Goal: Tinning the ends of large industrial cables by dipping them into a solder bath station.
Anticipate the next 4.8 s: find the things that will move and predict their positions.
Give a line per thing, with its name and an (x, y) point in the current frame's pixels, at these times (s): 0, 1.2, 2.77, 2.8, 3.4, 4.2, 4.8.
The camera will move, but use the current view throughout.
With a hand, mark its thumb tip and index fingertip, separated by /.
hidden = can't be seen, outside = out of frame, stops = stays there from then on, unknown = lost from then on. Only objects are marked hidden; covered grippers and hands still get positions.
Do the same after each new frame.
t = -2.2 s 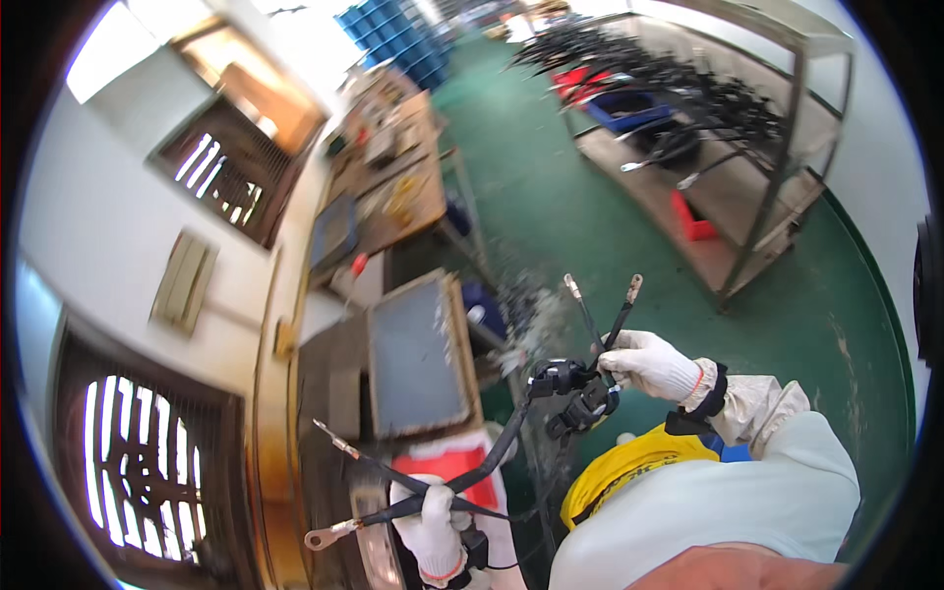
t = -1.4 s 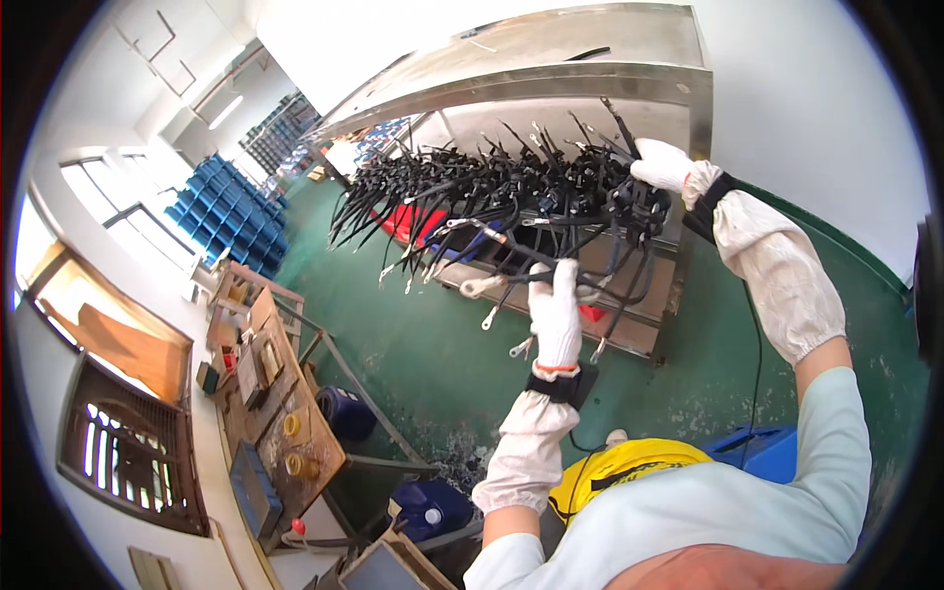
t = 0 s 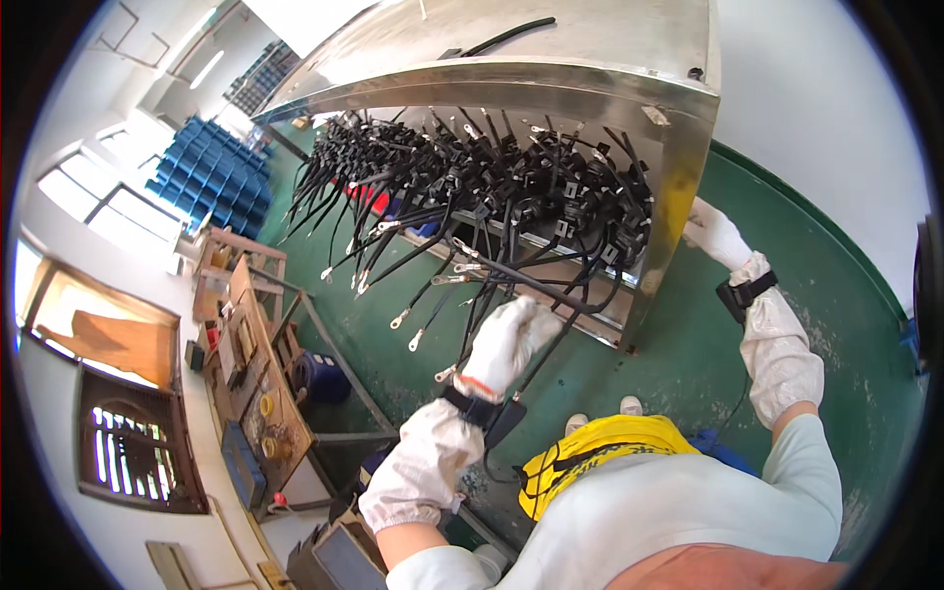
small black cable assembly: hidden hidden outside outside outside outside (491, 408)
left hand: (522, 300)/(532, 301) (591, 424)/(581, 414) outside outside outside outside (463, 392)/(465, 391)
right hand: (682, 223)/(678, 208) (678, 383)/(667, 372) outside outside outside outside (634, 478)/(631, 468)

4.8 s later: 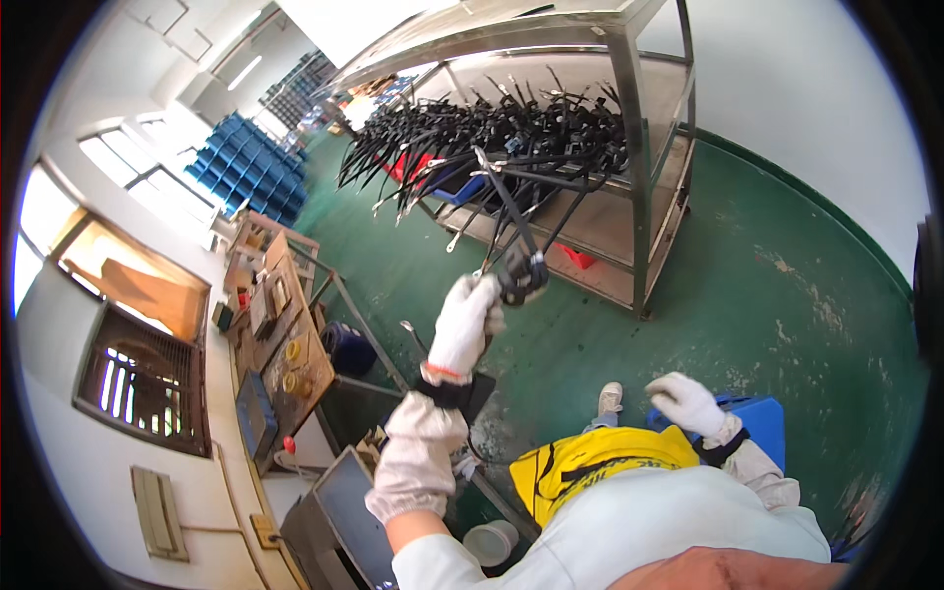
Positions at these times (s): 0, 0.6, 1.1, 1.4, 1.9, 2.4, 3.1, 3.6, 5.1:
small black cable assembly: (519, 276) (586, 114) (584, 120) (632, 147) (639, 164) (652, 168) (633, 188) hidden hidden
left hand: (493, 279)/(494, 286) (568, 110)/(559, 124) (540, 149)/(544, 140) (609, 153)/(603, 168) (553, 215)/(554, 204) (586, 251)/(570, 244) (579, 296)/(564, 287) (605, 384)/(595, 383) (643, 569)/(641, 563)
right hand: (658, 399)/(653, 391) (677, 343)/(676, 333) (680, 241)/(674, 234) (679, 214)/(672, 198) (642, 190)/(630, 156) (651, 200)/(649, 169) (646, 217)/(622, 193) (712, 249)/(701, 235) (544, 519)/(541, 534)

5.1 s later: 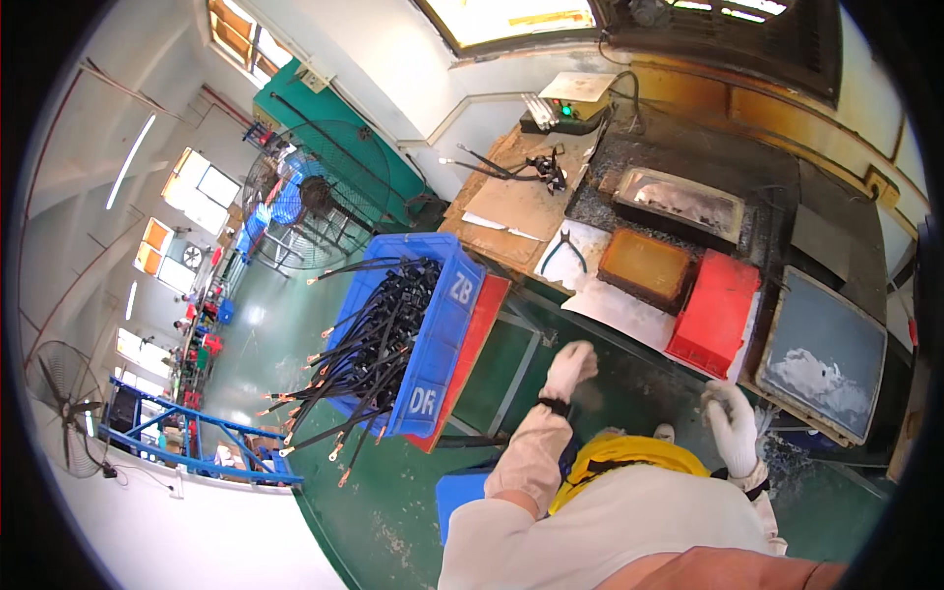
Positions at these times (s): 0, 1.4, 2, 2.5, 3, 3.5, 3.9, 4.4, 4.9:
black cable bunch with connectors: (540, 168) (545, 158) (467, 52) (768, 287) outside hidden outside hidden hidden
left hand: (587, 345)/(590, 347) (508, 144)/(513, 152) outside/(459, 13) (746, 25)/(727, 75) unknown
right hand: (712, 408)/(710, 388) (602, 323)/(607, 313) (582, 323)/(589, 315) (669, 399)/(695, 340) outside unknown

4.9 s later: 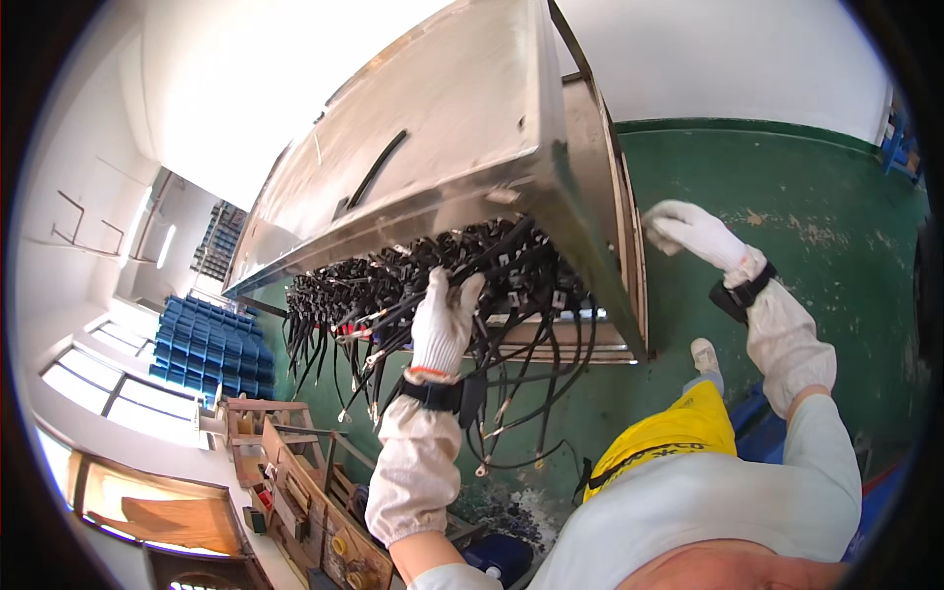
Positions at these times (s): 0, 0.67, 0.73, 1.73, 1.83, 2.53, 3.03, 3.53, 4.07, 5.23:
black cable bunch with connectors: (509, 240) (563, 260) (568, 254) (591, 284) (597, 283) (598, 273) (569, 271) (557, 282) (559, 286) hidden
left hand: (447, 277)/(456, 278) (459, 385)/(446, 362) (464, 383)/(454, 359) (554, 449)/(556, 445) (559, 437)/(565, 433) (647, 282)/(631, 268) (592, 289)/(578, 267) (680, 303)/(665, 292) (579, 405)/(567, 402) (556, 398)/(529, 393)
right hand: (659, 224)/(649, 230) (589, 268)/(577, 238) (596, 256)/(584, 229) (608, 246)/(576, 228) (607, 248)/(571, 239) (599, 246)/(565, 240) (591, 226)/(555, 213) (608, 287)/(568, 278) (612, 332)/(584, 323) (660, 247)/(638, 239)

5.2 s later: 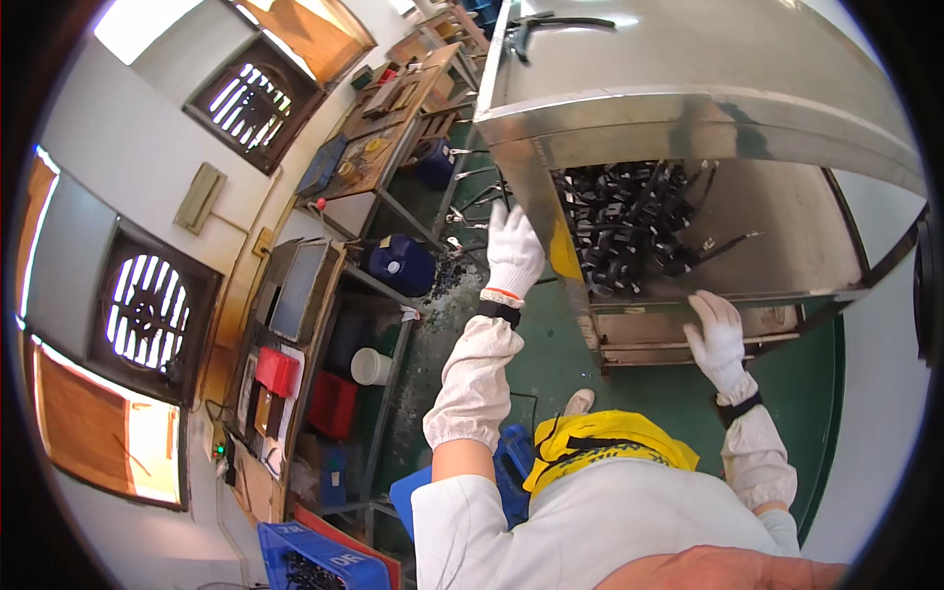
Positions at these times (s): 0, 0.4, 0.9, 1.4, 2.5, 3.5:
stainless steel shelf cart: (686, 162) (686, 162) (690, 175) (652, 156) (602, 118) (575, 108)
left hand: (542, 230)/(542, 207) (564, 252)/(552, 230) (619, 246)/(566, 227) (553, 213)/(501, 206) (673, 266)/(640, 247) (678, 245)/(682, 253)
right hand: (696, 327)/(700, 297) (774, 326)/(786, 306) (813, 293)/(807, 292) (775, 290)/(773, 295) (749, 436)/(744, 443) (802, 201)/(800, 208)

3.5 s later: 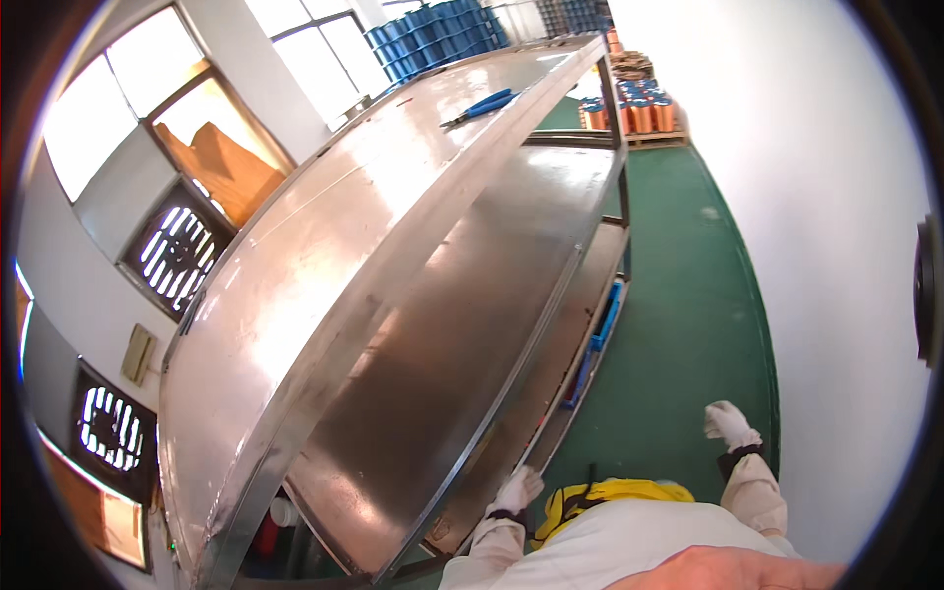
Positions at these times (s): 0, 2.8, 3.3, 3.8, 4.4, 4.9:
stainless steel shelf cart: (420, 310) (420, 310) (432, 404) (392, 441) (394, 444) (383, 402)
left hand: (523, 467)/(533, 469) outside outside (287, 588)/outside (308, 558)/(276, 543) (257, 437)/(241, 435)

